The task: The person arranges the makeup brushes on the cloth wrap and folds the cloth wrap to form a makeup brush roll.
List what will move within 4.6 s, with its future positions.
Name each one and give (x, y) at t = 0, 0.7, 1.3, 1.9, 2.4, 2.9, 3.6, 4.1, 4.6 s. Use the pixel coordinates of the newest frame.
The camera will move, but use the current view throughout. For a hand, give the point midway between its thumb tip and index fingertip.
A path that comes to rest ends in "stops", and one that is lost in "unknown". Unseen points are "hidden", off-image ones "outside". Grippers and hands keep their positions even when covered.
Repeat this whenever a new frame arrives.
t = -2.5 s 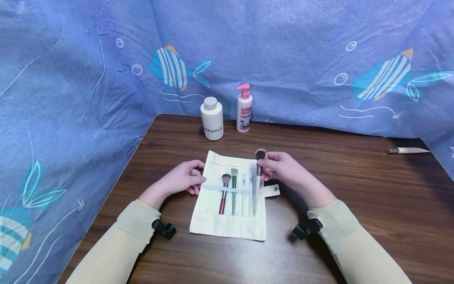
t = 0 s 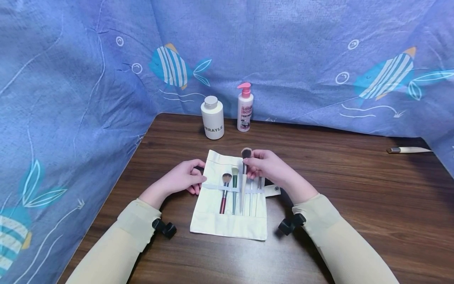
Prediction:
large makeup brush with cream handle: (244, 178) (240, 177) (235, 178) (229, 176) (225, 172) (226, 165) (228, 159) (226, 162) (223, 168)
right hand: (245, 164) (240, 163) (236, 162) (231, 161) (229, 158) (232, 150) (236, 146) (233, 149) (229, 154)

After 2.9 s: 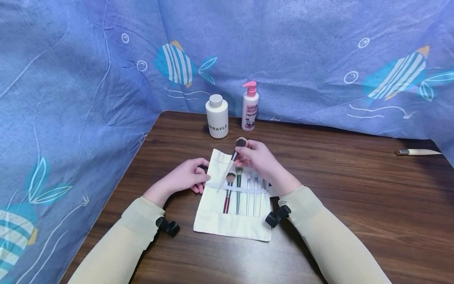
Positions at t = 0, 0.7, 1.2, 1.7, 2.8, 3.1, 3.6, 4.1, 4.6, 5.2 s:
large makeup brush with cream handle: (231, 164) (232, 158) (230, 162) (227, 167) (224, 169) (222, 170) (219, 172) (218, 175) (217, 176) (215, 181)
right hand: (237, 149) (241, 145) (237, 149) (234, 153) (230, 155) (226, 155) (224, 156) (222, 160) (222, 160) (222, 164)

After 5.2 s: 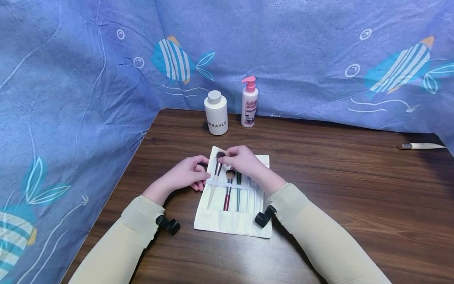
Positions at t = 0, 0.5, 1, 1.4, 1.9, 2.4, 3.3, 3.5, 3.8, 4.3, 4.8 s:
right hand: (222, 162) (220, 164) (219, 164) (224, 159) (249, 156) (265, 169) (278, 196) (278, 195) stops

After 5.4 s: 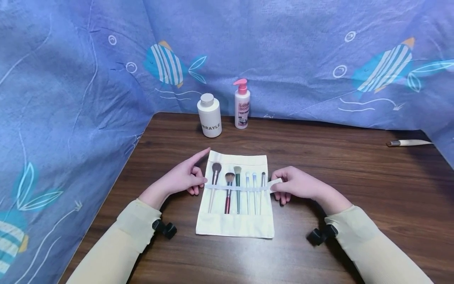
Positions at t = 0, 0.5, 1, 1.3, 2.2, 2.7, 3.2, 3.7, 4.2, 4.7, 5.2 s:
large makeup brush with cream handle: (214, 186) (214, 188) (216, 188) (216, 188) (217, 191) (219, 192) (220, 193) (228, 201) (230, 202) (233, 205) (240, 208)
cream cloth brush wrap: (236, 196) (238, 195) (240, 194) (240, 194) (241, 195) (243, 194) (245, 196) (251, 196) (252, 195) stops
left hand: (208, 166) (209, 167) (210, 170) (210, 168) (208, 170) (207, 168) (208, 169) (206, 175) (206, 177) (206, 181) (208, 192)
right hand: (274, 192) (275, 190) (273, 184) (272, 182) (273, 192) (275, 188) (283, 198) (282, 186) (288, 191) (291, 188) (290, 175)

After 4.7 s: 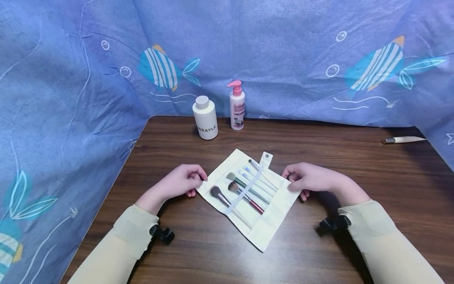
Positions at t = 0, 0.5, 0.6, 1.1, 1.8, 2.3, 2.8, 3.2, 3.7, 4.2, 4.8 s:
large makeup brush with cream handle: (230, 206) (236, 209) (238, 209) (242, 210) (246, 209) (249, 210) stops
left hand: (202, 183) (205, 194) (205, 195) (207, 200) (209, 207) (211, 211) (211, 210) (212, 209) (213, 212) (213, 208) (213, 202)
right hand: (287, 188) (286, 174) (287, 172) (289, 170) (289, 165) (288, 161) (287, 161) (286, 168) (273, 197) (272, 211) (274, 208)

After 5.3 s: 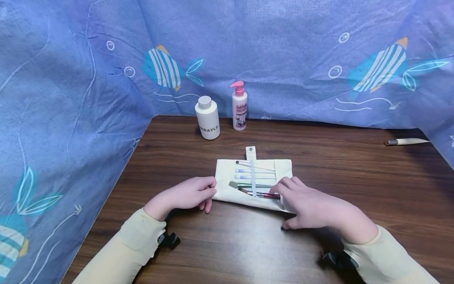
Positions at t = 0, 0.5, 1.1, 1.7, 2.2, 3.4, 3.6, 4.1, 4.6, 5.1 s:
left hand: (213, 196) (212, 193) (215, 198) (217, 186) (239, 199) (235, 193) (232, 189) (227, 182) (228, 186) (238, 199)
right hand: (278, 212) (284, 201) (288, 192) (284, 185) (283, 184) (283, 190) (282, 189) (281, 188) (281, 188) (281, 184)

